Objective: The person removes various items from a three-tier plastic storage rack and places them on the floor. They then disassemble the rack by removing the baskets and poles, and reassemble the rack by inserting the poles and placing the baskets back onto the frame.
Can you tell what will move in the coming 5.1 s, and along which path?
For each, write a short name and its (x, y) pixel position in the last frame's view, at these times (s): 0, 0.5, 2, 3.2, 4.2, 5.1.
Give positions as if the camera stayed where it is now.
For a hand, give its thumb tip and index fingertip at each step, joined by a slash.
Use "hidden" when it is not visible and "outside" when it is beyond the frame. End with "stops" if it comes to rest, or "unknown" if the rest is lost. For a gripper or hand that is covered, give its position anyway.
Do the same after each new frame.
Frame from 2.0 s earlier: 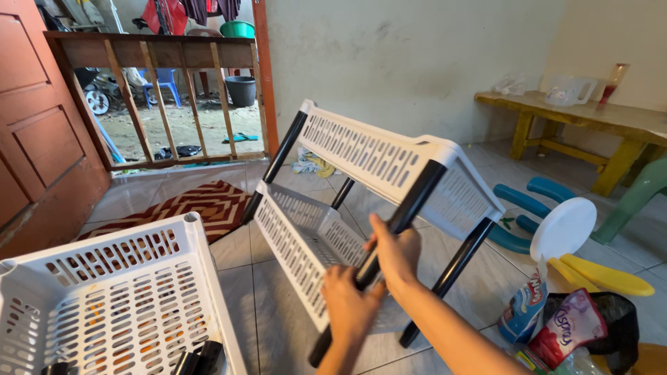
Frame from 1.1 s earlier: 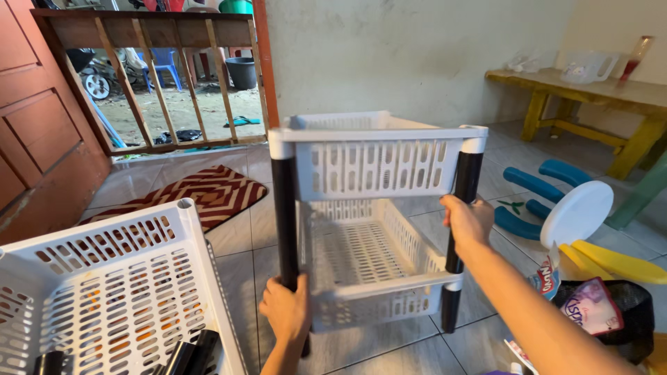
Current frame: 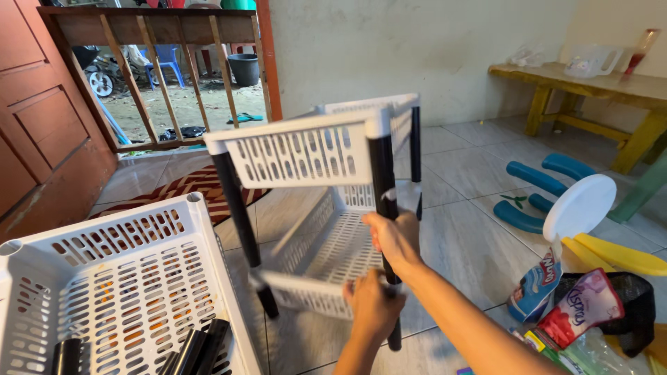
white basket with long black poles: (323, 141) (339, 138) (406, 154) (318, 80) (55, 207) (18, 226)
white basket with short black feet: (333, 250) (338, 247) (369, 258) (372, 284) stops
left hand: (398, 292)/(382, 272) (399, 299)/(381, 278) (293, 258)/(288, 267) (181, 202)/(166, 209) outside outside
right hand: (363, 217)/(369, 231) (376, 231)/(377, 242) (481, 246)/(500, 246) (449, 174)/(457, 184) outside/(125, 331) (91, 245)/(115, 239)

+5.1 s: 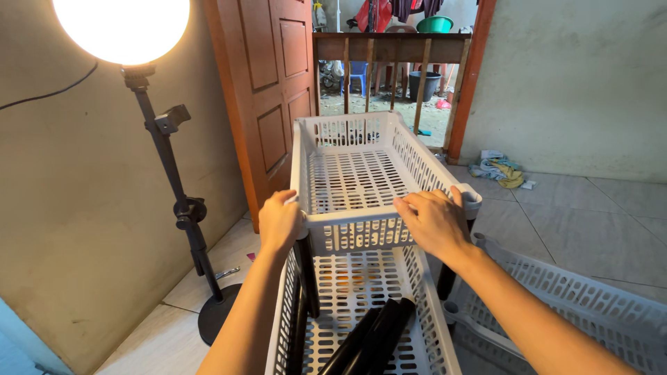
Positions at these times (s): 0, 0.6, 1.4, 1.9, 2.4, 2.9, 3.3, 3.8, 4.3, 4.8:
white basket with long black poles: (360, 179) (381, 177) (383, 180) (385, 184) (393, 193) stops
white basket with short black feet: (563, 318) (563, 318) (600, 330) (612, 333) outside outside outside outside (631, 332) (638, 350)
dark red patterned cloth: hidden hidden hidden hidden hidden outside outside (599, 340) (534, 357) outside
left hand: (299, 207)/(296, 191) (439, 209)/(415, 208) (435, 210)/(412, 203) (444, 224)/(421, 218) (554, 336)/(561, 298) (567, 373)/(559, 371) (611, 361)/(589, 325) (560, 296)/(547, 316) (498, 321)/(481, 324) (473, 344)/(473, 336)
right hand: (397, 203)/(401, 205) (512, 209)/(509, 197) outside/(585, 371) outside outside outside (597, 310)/(603, 310) (590, 301)/(580, 291) outside/(532, 349) (553, 361)/(553, 367)

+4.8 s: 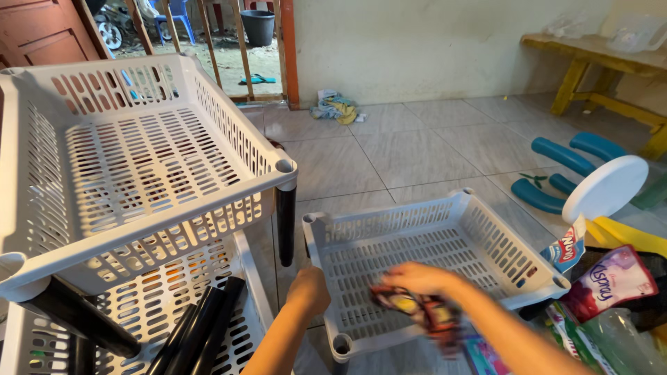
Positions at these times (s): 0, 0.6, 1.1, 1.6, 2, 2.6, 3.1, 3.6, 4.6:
white basket with short black feet: (417, 266) (424, 274) (411, 268) (421, 270) (412, 275) (420, 271) (409, 273) (423, 277) (403, 274)
dark red patterned cloth: (422, 310) (355, 313) (351, 309) (346, 306) (346, 307) (338, 294) (325, 268) (343, 297) (346, 302)
left hand: (318, 295)/(318, 287) (322, 269)/(334, 290) (286, 260)/(326, 286) (316, 282)/(322, 284) (311, 288)/(329, 298) (340, 304)/(326, 298) (342, 304)/(325, 303) (347, 307)/(333, 304) (343, 312)/(311, 268)
right hand: (381, 282)/(383, 285) (326, 291)/(328, 282) (322, 291)/(321, 282) (334, 299)/(331, 289) (326, 294)/(326, 285) (314, 277)/(313, 261) (300, 242)/(308, 232) (311, 274)/(320, 262) (332, 292)/(330, 274)

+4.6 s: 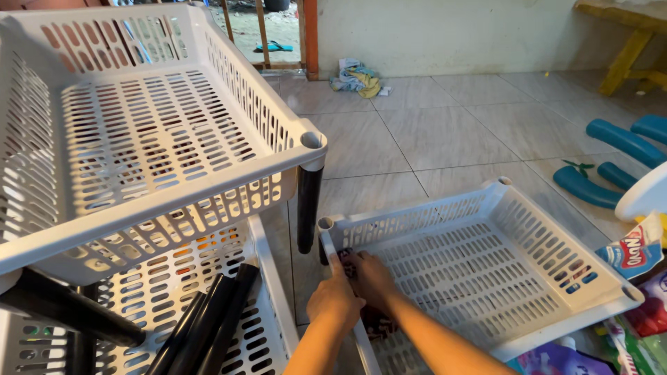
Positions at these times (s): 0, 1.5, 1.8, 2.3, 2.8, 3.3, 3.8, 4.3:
white basket with short black feet: (459, 279) (453, 282) (447, 287) (448, 282) (440, 284) (440, 287) (433, 287) hidden
dark red patterned cloth: (363, 292) (378, 294) (396, 354) (410, 348) (574, 333) (561, 299) (435, 295) (400, 223)
left hand: (361, 303)/(328, 252) (358, 301)/(328, 249) (349, 302)/(324, 251) (350, 290)/(324, 247) (357, 310)/(323, 251) (344, 291)/(325, 252) (334, 278)/(323, 263) unknown
right hand: (348, 280)/(347, 260) (360, 282)/(348, 280) (385, 359)/(373, 356) (421, 349)/(412, 339) (572, 302)/(558, 287) (568, 301)/(551, 294) (438, 273)/(432, 259) (398, 192)/(403, 179)

